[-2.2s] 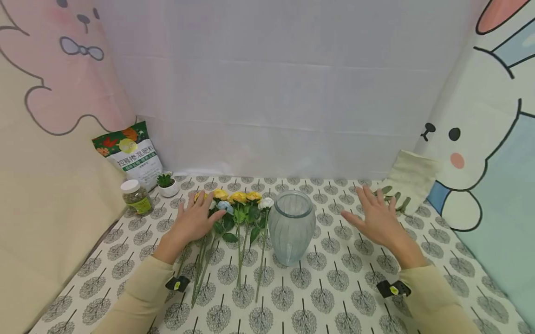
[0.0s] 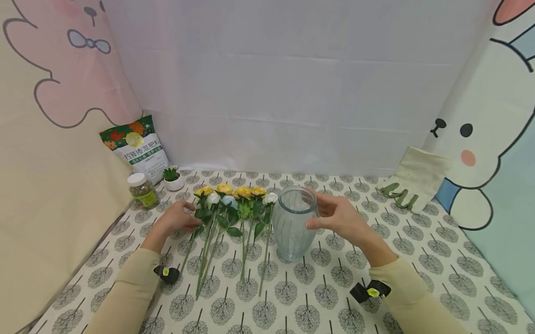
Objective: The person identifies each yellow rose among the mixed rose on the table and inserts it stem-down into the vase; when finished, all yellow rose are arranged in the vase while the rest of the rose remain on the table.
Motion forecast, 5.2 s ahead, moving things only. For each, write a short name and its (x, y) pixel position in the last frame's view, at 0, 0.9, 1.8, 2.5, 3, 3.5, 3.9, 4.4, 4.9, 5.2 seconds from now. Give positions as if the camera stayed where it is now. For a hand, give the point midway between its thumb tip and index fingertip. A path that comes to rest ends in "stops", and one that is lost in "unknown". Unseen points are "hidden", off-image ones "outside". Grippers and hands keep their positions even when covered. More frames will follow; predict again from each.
yellow rose: (199, 221) (196, 205) (200, 193) (206, 197) (213, 188) (220, 175) (215, 153) (226, 150) (245, 157) (255, 163)
left hand: (196, 216) (193, 197) (192, 192) (198, 187) (202, 174) (205, 153) (199, 146) (211, 141) (231, 150) (240, 155)

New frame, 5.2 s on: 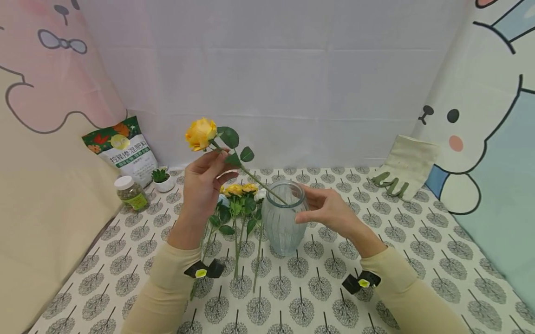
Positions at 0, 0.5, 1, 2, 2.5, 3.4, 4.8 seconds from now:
yellow rose: (236, 163) (249, 172) (261, 177) (275, 189) stops
left hand: (224, 154) (235, 159) (249, 165) (268, 177) (268, 179) (251, 172) (246, 201)

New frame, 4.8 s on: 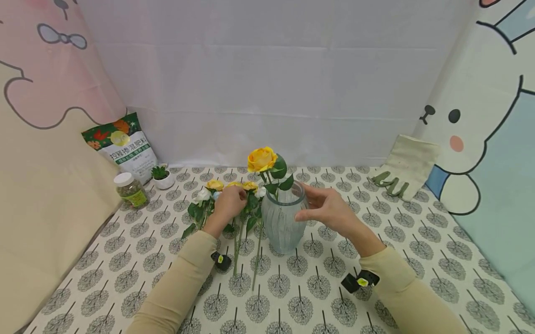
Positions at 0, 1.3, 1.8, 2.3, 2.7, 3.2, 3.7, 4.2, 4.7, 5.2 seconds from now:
yellow rose: (236, 222) (237, 205) (236, 194) (221, 180) (205, 163) (200, 152) (223, 160) (238, 167) (254, 171) (263, 177)
left hand: (245, 199) (240, 180) (230, 165) (209, 150) (183, 139) (171, 134) (197, 140) (217, 145) (238, 153) (251, 158)

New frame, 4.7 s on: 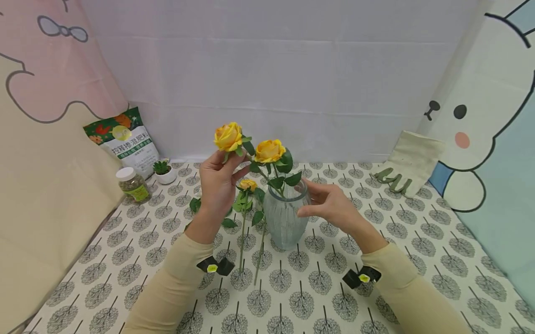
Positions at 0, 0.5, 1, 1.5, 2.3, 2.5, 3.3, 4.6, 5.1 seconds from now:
yellow rose: (256, 166) (265, 172) (267, 175) (275, 181) (278, 184) stops
yellow rose: (244, 215) (244, 215) (244, 215) (244, 215) (244, 215) (244, 215) (244, 215) (244, 215) (240, 205)
left hand: (240, 148) (253, 154) (257, 157) (266, 162) (271, 170) (270, 170) (252, 176) (247, 195) (243, 184)

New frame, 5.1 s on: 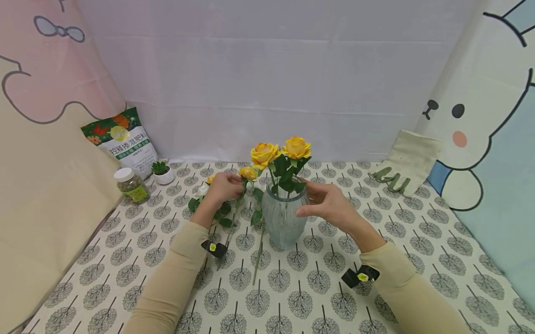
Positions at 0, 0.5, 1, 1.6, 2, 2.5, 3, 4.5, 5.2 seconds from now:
yellow rose: (238, 205) (235, 197) (238, 185) (234, 175) (229, 163) (214, 152) (201, 148) (255, 166) (266, 174)
left hand: (241, 184) (238, 169) (233, 158) (220, 147) (207, 141) (184, 135) (171, 131) (234, 148) (253, 154)

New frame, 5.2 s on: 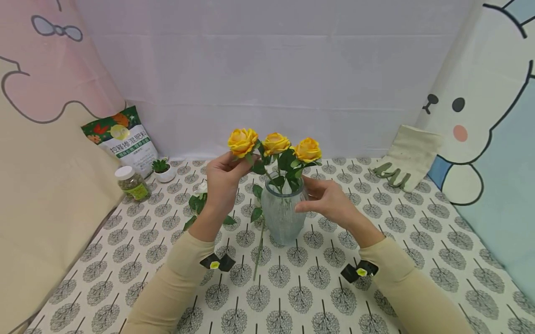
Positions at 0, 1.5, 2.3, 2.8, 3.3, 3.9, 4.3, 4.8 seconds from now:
yellow rose: (264, 171) (274, 180) stops
left hand: (252, 151) (268, 164) (265, 169) (236, 170) (206, 184) (203, 192) (206, 192) (208, 192)

